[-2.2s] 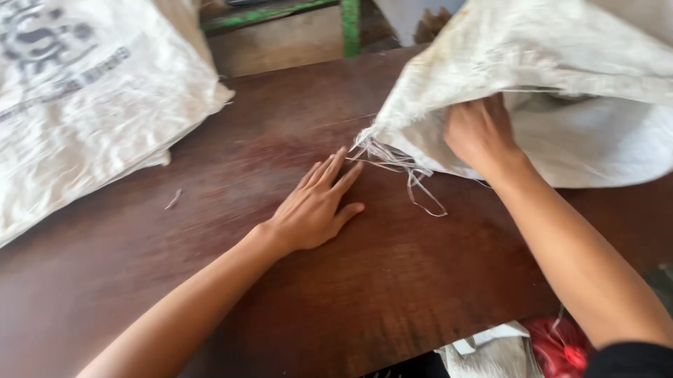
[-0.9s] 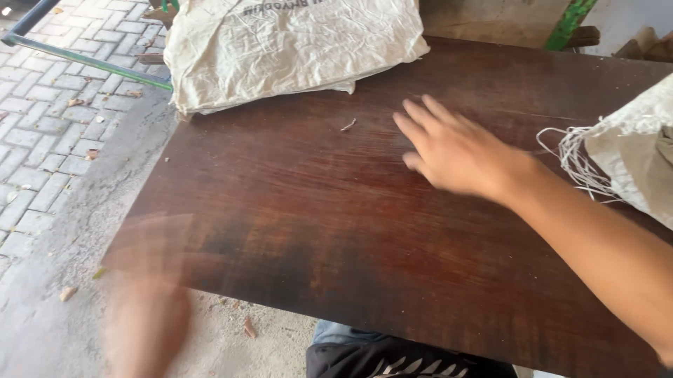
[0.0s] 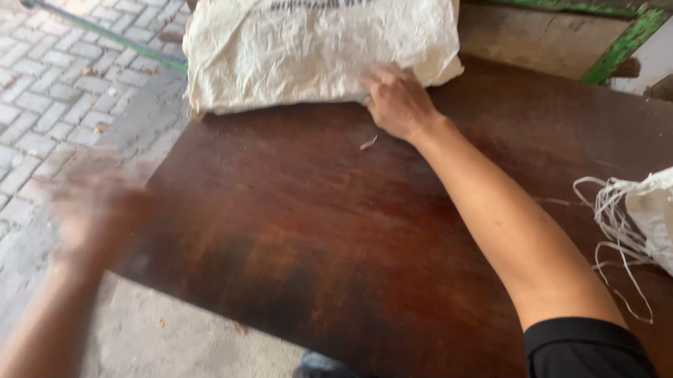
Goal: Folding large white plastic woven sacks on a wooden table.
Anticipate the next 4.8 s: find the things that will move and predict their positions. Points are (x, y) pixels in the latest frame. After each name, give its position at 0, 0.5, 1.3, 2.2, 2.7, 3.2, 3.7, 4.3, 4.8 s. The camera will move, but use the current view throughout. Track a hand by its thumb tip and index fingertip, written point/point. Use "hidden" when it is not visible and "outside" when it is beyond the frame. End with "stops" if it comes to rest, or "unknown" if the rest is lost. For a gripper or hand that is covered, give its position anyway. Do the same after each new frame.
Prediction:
white woven sack with gear logo: (321, 42) (320, 46) (322, 46) (377, 90) (395, 103) (447, 116) (458, 127) (451, 127) (454, 122)
stuffed white sack with frayed opening: (650, 215) (650, 215) (650, 215) (650, 215) outside outside outside outside outside
left hand: (151, 177)/(108, 155) (435, 207)/(443, 165) (101, 188)/(78, 215) (334, 176)/(339, 159) (448, 251)/(436, 191) (488, 278)/(474, 214) (479, 266)/(466, 202) (474, 264)/(462, 207) (471, 270)/(468, 204)
right hand: (362, 98)/(359, 79) (365, 93)/(369, 96) (370, 91)/(373, 95) (539, 173)/(563, 119) outside outside outside outside outside

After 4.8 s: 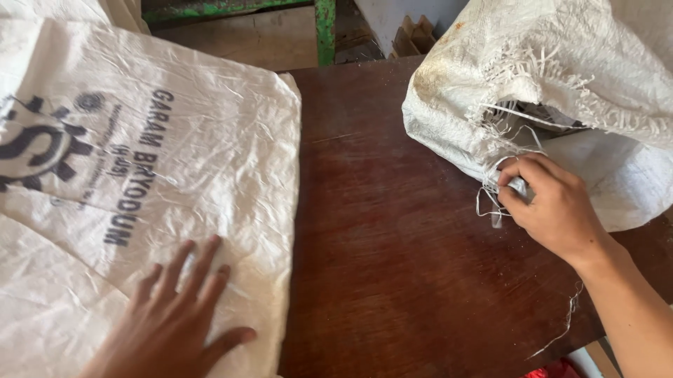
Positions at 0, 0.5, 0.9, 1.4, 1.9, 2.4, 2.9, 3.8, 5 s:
white woven sack with gear logo: (131, 194) (160, 287) (146, 343) (152, 332) (186, 298) (112, 358) (283, 319) (324, 292) (308, 289)
stuffed white sack with frayed opening: (552, 110) (504, 166) (384, 282) (384, 282) (384, 282) (474, 210) (547, 155) (516, 150) (516, 150)
left hand: (252, 332)/(226, 259) (338, 356)/(342, 287) (182, 323)/(175, 266) outside outside outside (334, 179)/(309, 129) outside/(244, 291) (137, 261)/(134, 230)
right hand: (499, 186)/(507, 181) (417, 250)/(421, 224) (286, 311)/(274, 241) (279, 315)/(259, 248) (272, 316)/(256, 249) (353, 215)/(378, 144) (420, 183)/(453, 130) (434, 218)/(415, 199) (399, 229)/(410, 172)

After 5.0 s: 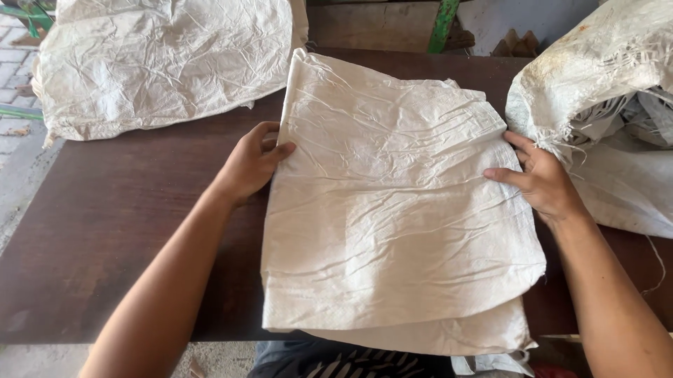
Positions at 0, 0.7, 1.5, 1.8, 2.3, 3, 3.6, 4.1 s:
white woven sack with gear logo: (400, 205) (393, 201) (393, 198) (390, 184) (387, 169) (390, 193) (385, 192) (385, 164)
left hand: (293, 145)/(287, 128) (292, 153)/(264, 119) (286, 152)/(277, 131) (280, 148)/(277, 131) (278, 146)/(277, 136) (282, 150)/(280, 127) (281, 152)/(280, 126) (267, 139)/(275, 125)
right hand: (486, 174)/(502, 137) (480, 171)/(498, 129) (479, 166)/(506, 131) (485, 166)/(482, 155) (485, 166)/(484, 141) (483, 170)/(482, 153) (481, 167)/(478, 153) (486, 161)/(488, 146)

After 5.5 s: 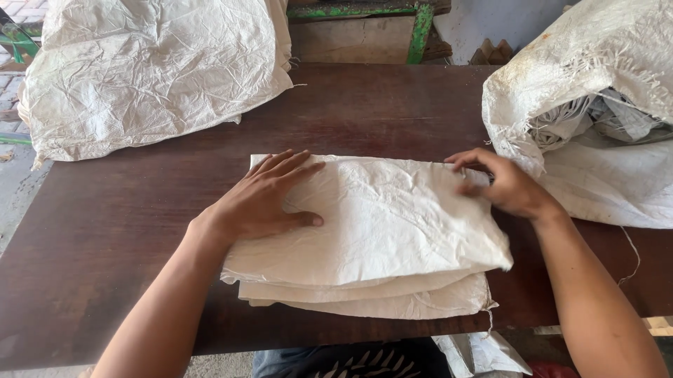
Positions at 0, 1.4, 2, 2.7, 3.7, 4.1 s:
white woven sack with gear logo: (373, 231) (366, 229) (366, 229) (371, 191) (376, 155) (381, 143)
left hand: (322, 230)/(325, 161) (322, 239)/(318, 161) (314, 223)/(306, 153) (300, 197)/(276, 177) (317, 180)/(288, 153) (328, 227)/(334, 180)
right hand: (460, 182)/(458, 174) (417, 275)/(383, 200) (437, 279)/(386, 205) (441, 184)/(436, 169) (390, 259)/(385, 215) (420, 212)/(411, 196)

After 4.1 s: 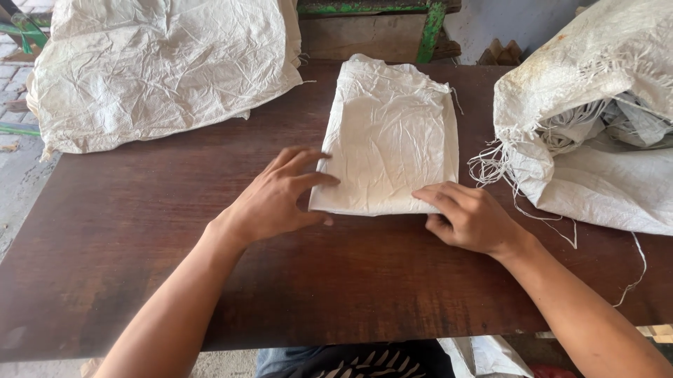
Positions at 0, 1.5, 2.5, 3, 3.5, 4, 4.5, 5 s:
left hand: (332, 226)/(341, 178) (334, 210)/(344, 195) (325, 188)/(321, 187) (322, 194)/(316, 188) (336, 227)/(330, 189) (356, 214)/(355, 189) (346, 192)/(346, 191) (348, 215)/(345, 196)

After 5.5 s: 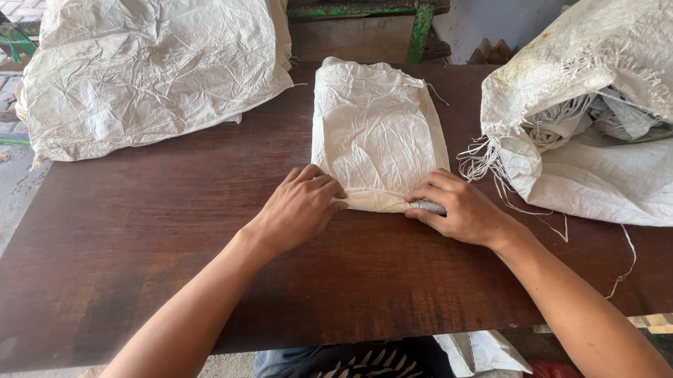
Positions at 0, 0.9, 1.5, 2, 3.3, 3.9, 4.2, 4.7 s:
left hand: (343, 206)/(336, 198) (341, 190)/(337, 189) (338, 183)/(327, 177) (339, 209)/(327, 185) (328, 182)/(317, 181) (328, 176)/(314, 170) (331, 200)/(319, 175) (322, 178)/(317, 178)
right hand: (409, 220)/(409, 203) (412, 203)/(413, 199) (413, 191)/(408, 186) (407, 206)/(408, 191) (413, 191)/(409, 182) (408, 196)/(410, 187) (405, 212)/(407, 185) (416, 190)/(409, 174)

